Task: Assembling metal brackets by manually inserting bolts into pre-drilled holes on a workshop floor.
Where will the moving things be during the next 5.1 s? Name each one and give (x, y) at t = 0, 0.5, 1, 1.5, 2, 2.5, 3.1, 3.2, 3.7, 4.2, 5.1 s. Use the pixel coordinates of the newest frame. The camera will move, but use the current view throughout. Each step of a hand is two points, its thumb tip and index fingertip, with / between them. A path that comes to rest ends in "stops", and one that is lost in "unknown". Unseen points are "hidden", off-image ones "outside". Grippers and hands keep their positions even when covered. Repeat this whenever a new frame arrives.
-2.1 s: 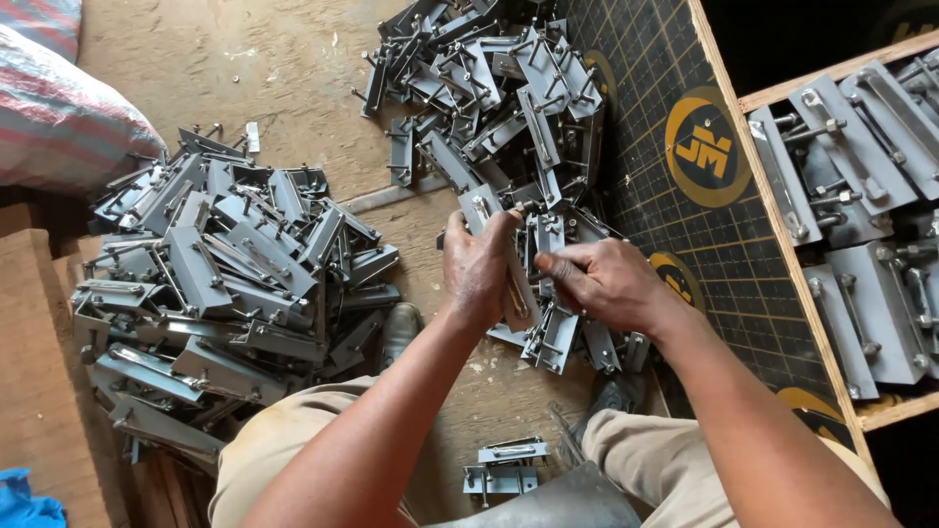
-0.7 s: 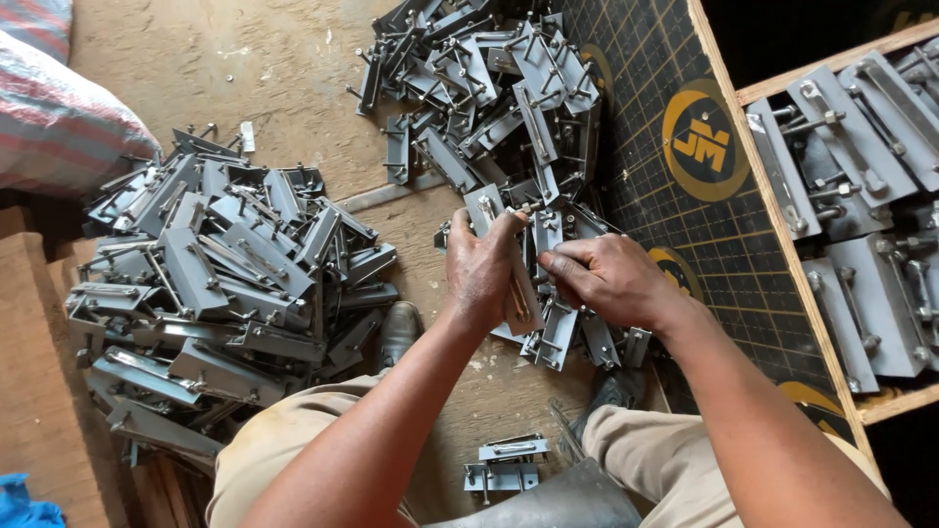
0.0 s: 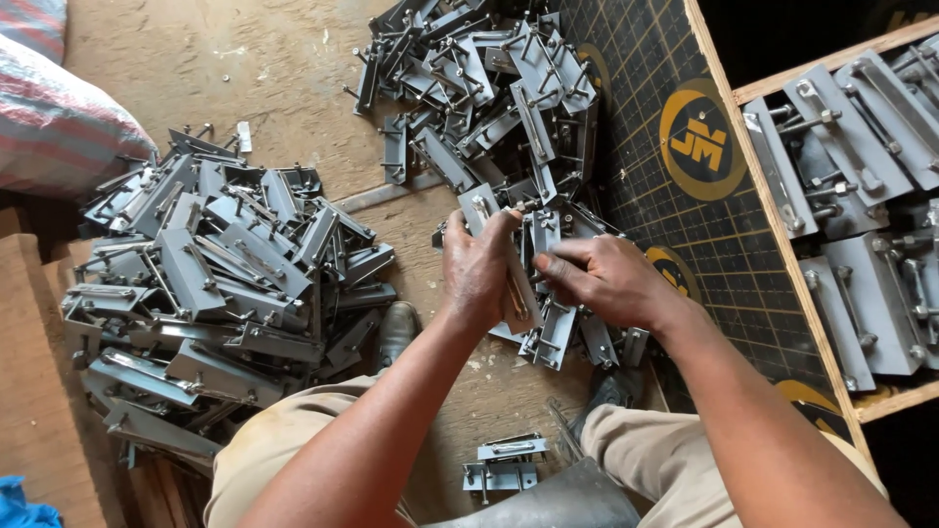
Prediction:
gray metal bracket with bolts: (502, 258) (520, 272) (525, 277) (526, 275) (528, 281) (514, 273) (528, 273) (537, 273) (496, 262) (235, 180) (72, 252)
left hand: (531, 214)/(502, 216) (573, 246)/(517, 212) (561, 262)/(535, 223) (574, 246)/(534, 215) (566, 268)/(550, 229) (532, 244)/(547, 223) (508, 230)/(541, 208) (495, 227)/(539, 209) (433, 224)/(463, 232) (169, 235)/(205, 201) (287, 228)/(316, 223)
right hand: (535, 261)/(556, 302) (557, 237)/(554, 227) (566, 210)/(562, 253) (549, 232)/(556, 230) (575, 209)/(579, 273) (564, 200)/(540, 229) (541, 224)/(517, 219) (546, 221)/(522, 234) (519, 262)/(472, 268) (234, 233)/(206, 205) (84, 272)/(92, 238)

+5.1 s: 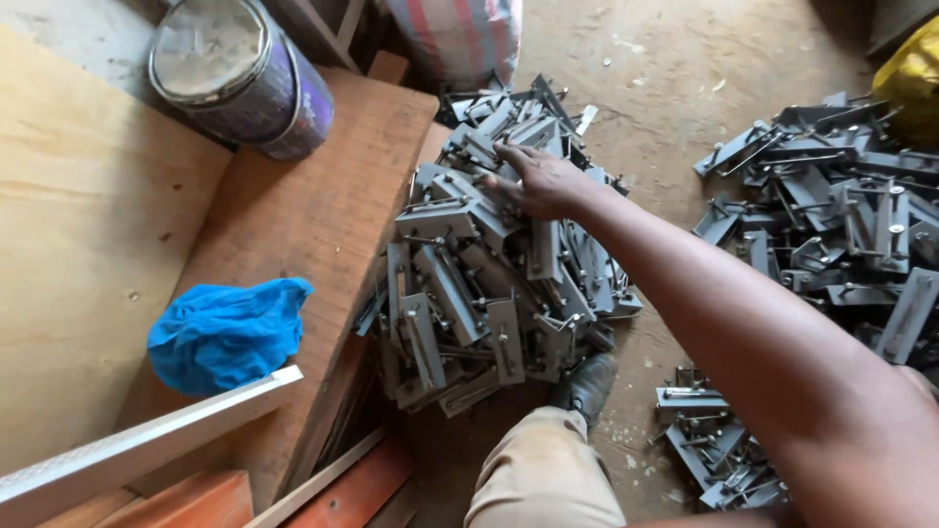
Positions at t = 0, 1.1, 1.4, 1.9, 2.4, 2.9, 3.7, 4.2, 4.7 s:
gray metal bracket with bolts: (888, 228) (888, 228) (885, 223) (938, 205) outside outside outside outside outside
left hand: (789, 320)/(774, 315) outside outside outside outside outside outside outside outside
right hand: (486, 178)/(493, 147) (883, 275)/(899, 274) (864, 230)/(912, 231) outside outside outside outside outside outside

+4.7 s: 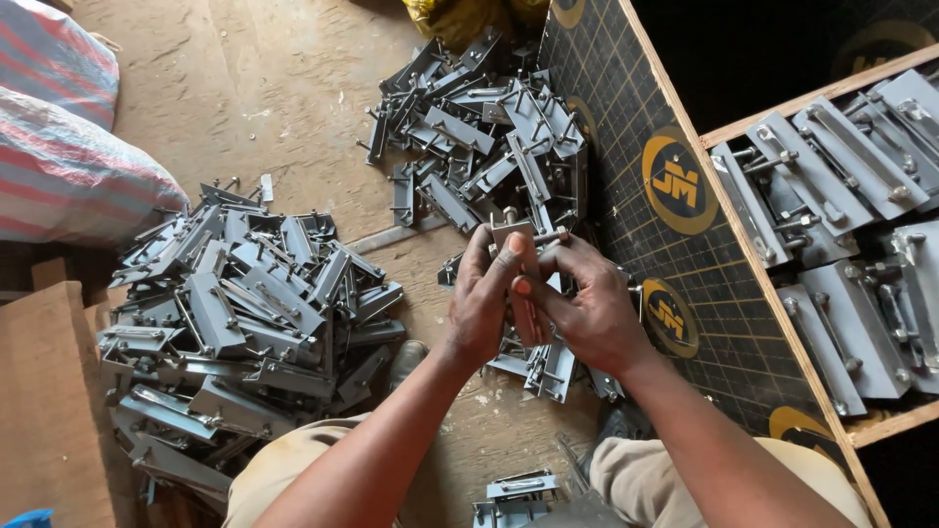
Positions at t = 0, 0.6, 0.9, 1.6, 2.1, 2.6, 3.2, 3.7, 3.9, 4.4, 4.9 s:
gray metal bracket with bolts: (521, 282) (487, 286) (481, 307) (477, 313) (475, 305) (480, 299) stops
left hand: (521, 240)/(528, 235) (505, 247)/(482, 253) (503, 269)/(487, 275) (507, 299)/(506, 290) (502, 283)/(491, 273) (513, 272)/(488, 274) (512, 278)/(489, 272) stops
right hand: (514, 281)/(530, 284) (529, 266)/(520, 256) (531, 268)/(534, 233) (504, 292)/(507, 279) (517, 282)/(517, 262) (525, 282)/(525, 273) (519, 288)/(522, 274) (535, 261)/(534, 305) (527, 281)/(531, 273) (533, 281)/(536, 302) (525, 282)/(525, 280)

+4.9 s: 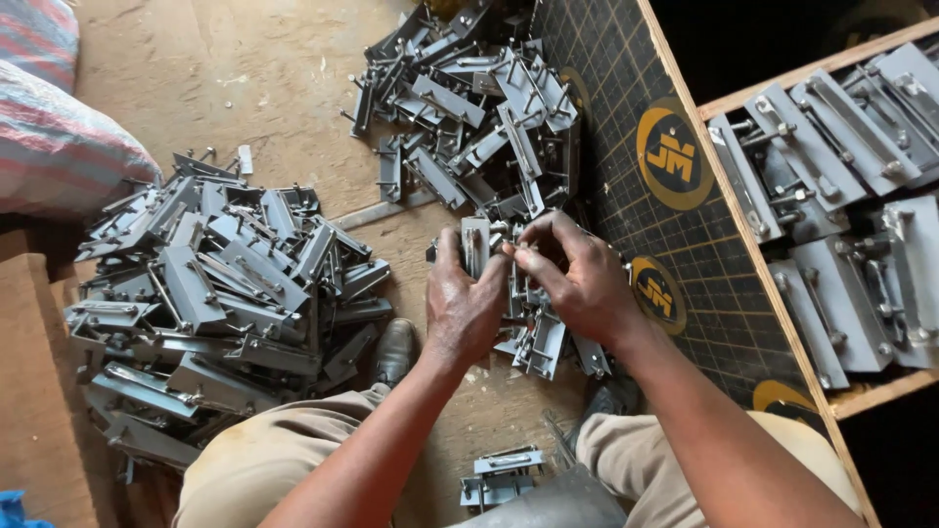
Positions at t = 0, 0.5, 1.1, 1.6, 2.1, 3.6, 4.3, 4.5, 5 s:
gray metal bracket with bolts: (478, 267) (452, 276) (450, 266) (452, 259) (450, 262) (452, 265) (454, 270) stops
left hand: (510, 250)/(482, 245) (471, 238)/(442, 251) (494, 228)/(458, 243) (494, 227)/(459, 243) (492, 232)/(462, 248) (473, 233)/(448, 244) (476, 235)/(448, 245) (475, 237)/(450, 245) (484, 235)/(455, 242)
right hand: (520, 249)/(520, 248) (503, 294)/(504, 283) (502, 272)/(506, 279) (505, 256)/(527, 306) (504, 264)/(521, 308) (503, 276)/(505, 280) (499, 272)/(515, 296) (498, 297)/(506, 289) (499, 270)/(526, 308)

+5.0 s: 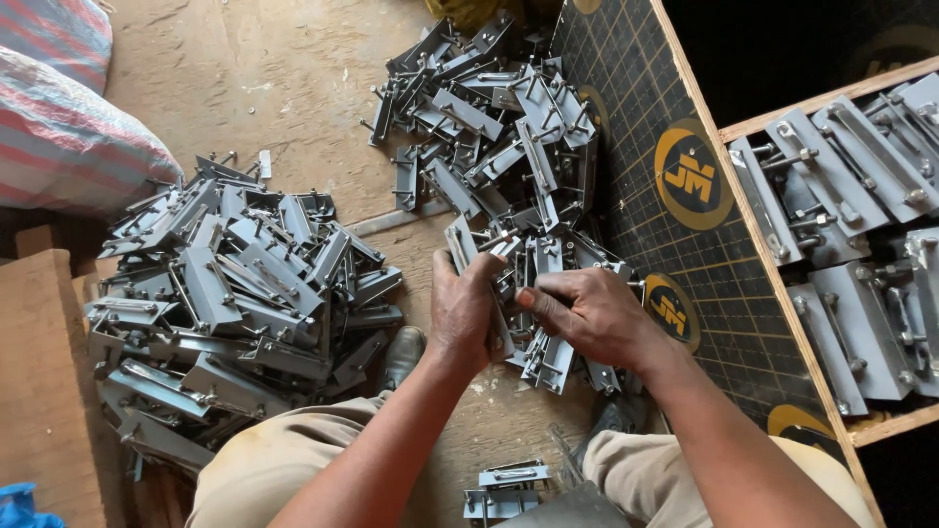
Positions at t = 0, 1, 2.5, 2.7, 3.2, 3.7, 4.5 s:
gray metal bracket with bolts: (480, 286) (507, 290) (511, 295) stops
left hand: (506, 252)/(476, 257) (513, 242)/(529, 270) (530, 251)/(532, 280) (538, 250)/(543, 279) (537, 247)/(543, 278) (535, 252)/(539, 282) (539, 253)/(538, 288)
right hand: (521, 288)/(545, 325) (541, 264)/(541, 244) (550, 239)/(556, 293) (561, 243)/(564, 307) (555, 244)/(545, 279) (545, 246)/(540, 294) (554, 246)/(553, 302)

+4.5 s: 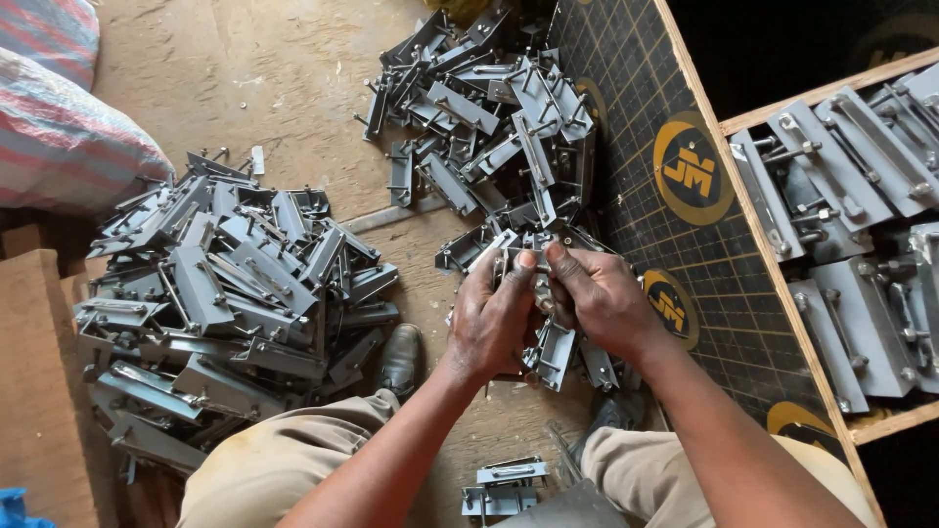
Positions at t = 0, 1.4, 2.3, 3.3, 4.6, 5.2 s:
gray metal bracket with bolts: (512, 298) (511, 293) (502, 282) (520, 294) (507, 294) (512, 297)
left hand: (534, 251)/(534, 287) (536, 254)/(532, 278) (516, 242)/(511, 268) (546, 279)/(520, 271) (517, 257)/(524, 276) (525, 259)/(531, 275)
right hand: (550, 244)/(549, 301) (545, 268)/(542, 263) (550, 254)/(545, 237) (584, 233)/(571, 258) (532, 269)/(536, 253) (553, 248)/(543, 287)

